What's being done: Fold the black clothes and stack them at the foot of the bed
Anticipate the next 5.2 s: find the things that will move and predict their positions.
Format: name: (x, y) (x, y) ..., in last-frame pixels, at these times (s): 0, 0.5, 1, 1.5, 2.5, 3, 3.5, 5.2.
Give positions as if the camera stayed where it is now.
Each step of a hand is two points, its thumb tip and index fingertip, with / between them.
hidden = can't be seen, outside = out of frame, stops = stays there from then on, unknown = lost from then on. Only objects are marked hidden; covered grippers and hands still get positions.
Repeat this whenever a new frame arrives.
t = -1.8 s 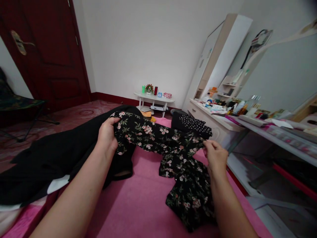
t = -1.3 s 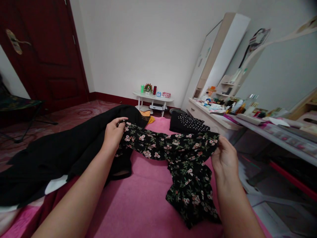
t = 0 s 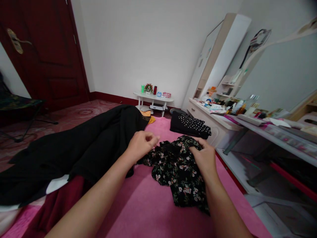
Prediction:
black floral blouse: (178, 167) (179, 165) (170, 151) (174, 167) (157, 146) (157, 148) (160, 159) (155, 151)
left hand: (159, 138)/(157, 145) (143, 127)/(144, 131) (104, 117)/(108, 118) (164, 148)/(166, 144) (124, 125)/(127, 123) (136, 126)/(135, 124) (161, 137)/(163, 133) (139, 144)/(144, 141)
right hand: (191, 145)/(188, 138) (196, 143)/(195, 139) (216, 142)/(216, 140) (180, 146)/(176, 145) (211, 142)/(210, 142) (206, 140)/(212, 134) (177, 156)/(171, 155) (183, 158)/(179, 148)

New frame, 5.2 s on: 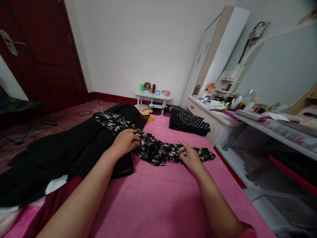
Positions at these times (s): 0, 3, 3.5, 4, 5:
black floral blouse: (154, 149) (165, 164) (169, 163) (171, 173) (193, 210)
left hand: (138, 142)/(142, 140) (140, 217)/(154, 205) (145, 167)/(145, 147) (199, 233)/(194, 229) (164, 164)/(171, 166)
right hand: (182, 155)/(177, 145) (185, 232)/(167, 218) (197, 164)/(194, 163) (167, 160)/(172, 146) (279, 234)/outside

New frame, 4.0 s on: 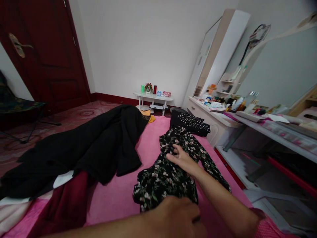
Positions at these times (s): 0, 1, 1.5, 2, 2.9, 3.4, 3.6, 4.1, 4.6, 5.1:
black floral blouse: (171, 172) (191, 206) (189, 195) (183, 158) (180, 167) (183, 165) (185, 164) (181, 160) (169, 151) (178, 152)
left hand: (197, 228)/(192, 224) (164, 163)/(171, 165) unknown
right hand: (167, 159)/(172, 146) (269, 225)/(278, 232) (273, 187)/(263, 176) (240, 135)/(237, 137) (182, 227)/(177, 224) (221, 172)/(219, 164) (206, 205)/(195, 184) (228, 193)/(224, 192) (209, 189)/(202, 172) (197, 192)/(190, 184)

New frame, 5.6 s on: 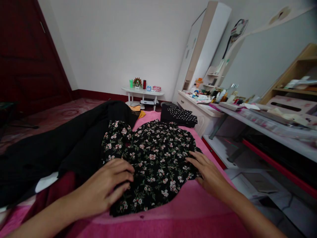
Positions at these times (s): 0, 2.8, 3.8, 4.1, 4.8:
black floral blouse: (154, 162) (166, 164) (161, 163) (159, 163) (155, 161)
left hand: (126, 186)/(135, 183) (167, 155)/(169, 148) (167, 156)/(169, 150) (163, 147)/(165, 147) (138, 123)/(139, 121)
right hand: (200, 177)/(186, 160) (197, 135)/(198, 134) (169, 133)/(173, 128) stops

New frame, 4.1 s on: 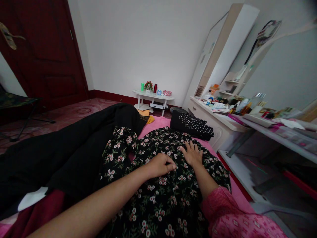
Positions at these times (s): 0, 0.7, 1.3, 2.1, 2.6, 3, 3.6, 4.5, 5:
black floral blouse: (166, 182) (162, 178) (161, 180) (166, 191) (171, 207) (173, 208) (176, 208) (170, 182) (169, 177)
left hand: (174, 165)/(175, 165) (146, 130)/(147, 128) (174, 147)/(176, 143) (166, 156)/(164, 147) (159, 162)/(157, 152) unknown
right hand: (182, 146)/(186, 142) (181, 146)/(187, 141) (177, 148)/(177, 142) (179, 154)/(184, 148) (240, 201)/(235, 200) (224, 207)/(223, 208) (309, 190)/(305, 187) (200, 149)/(201, 150) (208, 145)/(209, 144)

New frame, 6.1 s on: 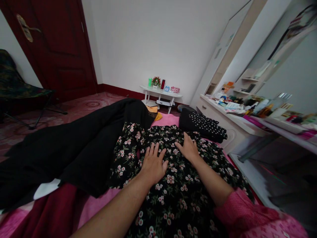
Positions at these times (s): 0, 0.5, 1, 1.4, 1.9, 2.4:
black floral blouse: (174, 178) (173, 184) (172, 178) (173, 176) (171, 185) (175, 204)
left hand: (168, 160)/(165, 149) (171, 158)/(168, 153) (166, 127)/(165, 123) (167, 127)/(166, 127) (187, 152)/(181, 139) (169, 174)/(167, 157)
right hand: (177, 142)/(184, 132) (192, 147)/(196, 142) (192, 147)/(196, 142) (192, 146)/(196, 142) (190, 147)/(195, 141) (187, 160)/(194, 152)

